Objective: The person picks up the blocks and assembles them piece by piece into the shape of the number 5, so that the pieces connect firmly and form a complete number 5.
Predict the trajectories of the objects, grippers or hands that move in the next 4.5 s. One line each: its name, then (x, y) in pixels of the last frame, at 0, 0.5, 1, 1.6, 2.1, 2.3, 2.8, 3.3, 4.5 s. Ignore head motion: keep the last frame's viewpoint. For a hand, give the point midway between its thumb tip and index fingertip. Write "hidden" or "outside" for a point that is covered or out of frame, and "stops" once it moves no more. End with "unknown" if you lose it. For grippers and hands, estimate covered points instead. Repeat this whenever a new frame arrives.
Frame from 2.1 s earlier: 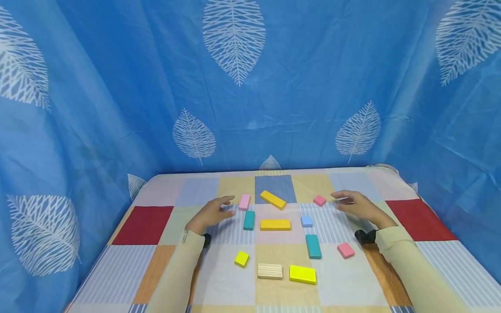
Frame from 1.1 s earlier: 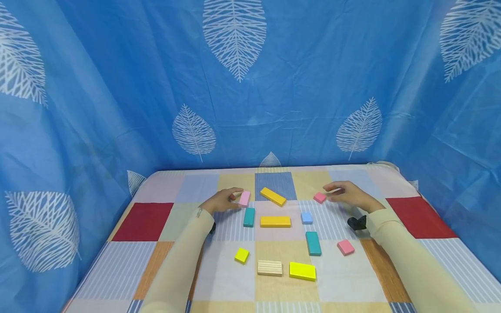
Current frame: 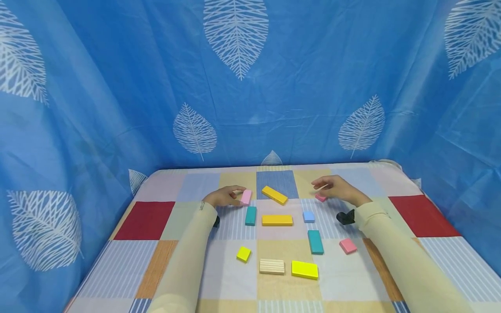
right hand: (317, 189) (305, 187) (298, 188) (289, 191) (285, 198) (285, 200) (286, 201) (287, 197) (290, 194)

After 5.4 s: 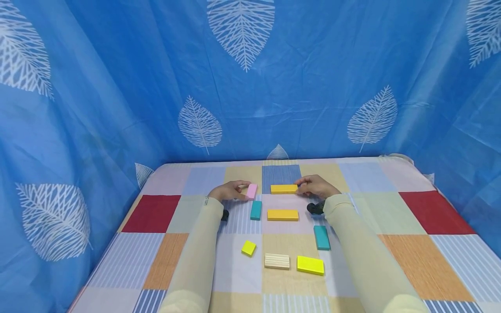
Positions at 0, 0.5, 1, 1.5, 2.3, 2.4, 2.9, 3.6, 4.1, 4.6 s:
light pink rectangular block: (252, 191) (252, 191) (252, 192) (255, 192) (263, 193) stops
left hand: (251, 191) (249, 191) (250, 191) (255, 192) (262, 193) (263, 193) stops

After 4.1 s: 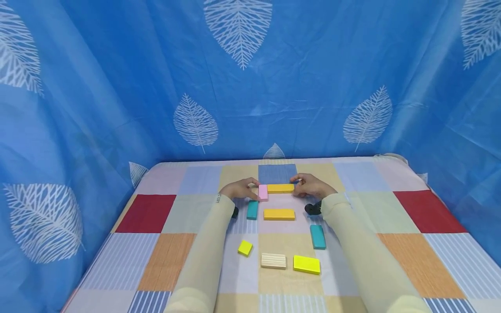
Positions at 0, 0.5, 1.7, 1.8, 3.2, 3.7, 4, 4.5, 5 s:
small pink square block: hidden hidden (324, 191) (324, 190) (320, 190) (316, 189) (312, 188) (307, 187) (303, 188)
right hand: (293, 187) (298, 183) (329, 186) (331, 187) (327, 191) (322, 190) (318, 189) (313, 187) (309, 187)

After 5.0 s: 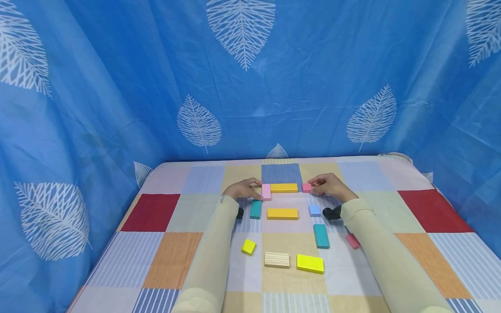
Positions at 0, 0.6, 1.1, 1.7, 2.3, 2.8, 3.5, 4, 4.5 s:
left hand: (265, 193) (265, 194) (265, 195) (265, 194) (265, 191) (262, 186) (255, 194) (254, 198) (255, 206)
right hand: (313, 187) (309, 187) (308, 188) (307, 188) (306, 185) (309, 184) (305, 188) (300, 195) (298, 200)

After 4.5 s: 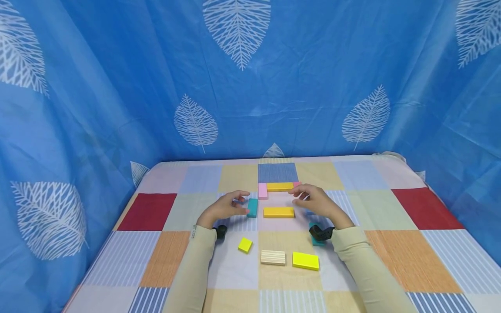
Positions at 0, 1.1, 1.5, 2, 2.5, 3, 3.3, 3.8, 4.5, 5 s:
teal rectangular block: (252, 208) (253, 207) (252, 207) (253, 207) (257, 207) (260, 207) stops
right hand: (294, 198) (293, 213) (293, 213) (295, 213) (296, 213) (296, 213) (296, 213) (296, 212) (298, 206) (297, 205)

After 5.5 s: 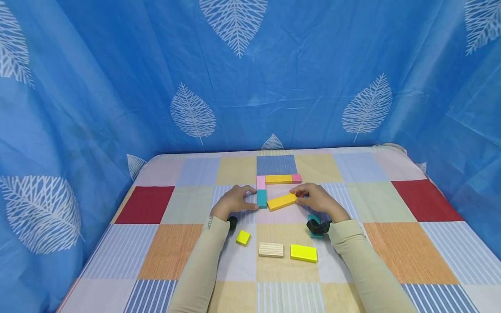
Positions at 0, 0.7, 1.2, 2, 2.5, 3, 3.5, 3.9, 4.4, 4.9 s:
right hand: (296, 198) (296, 199) (296, 198) (303, 192) (313, 197) (316, 202) (312, 202) stops

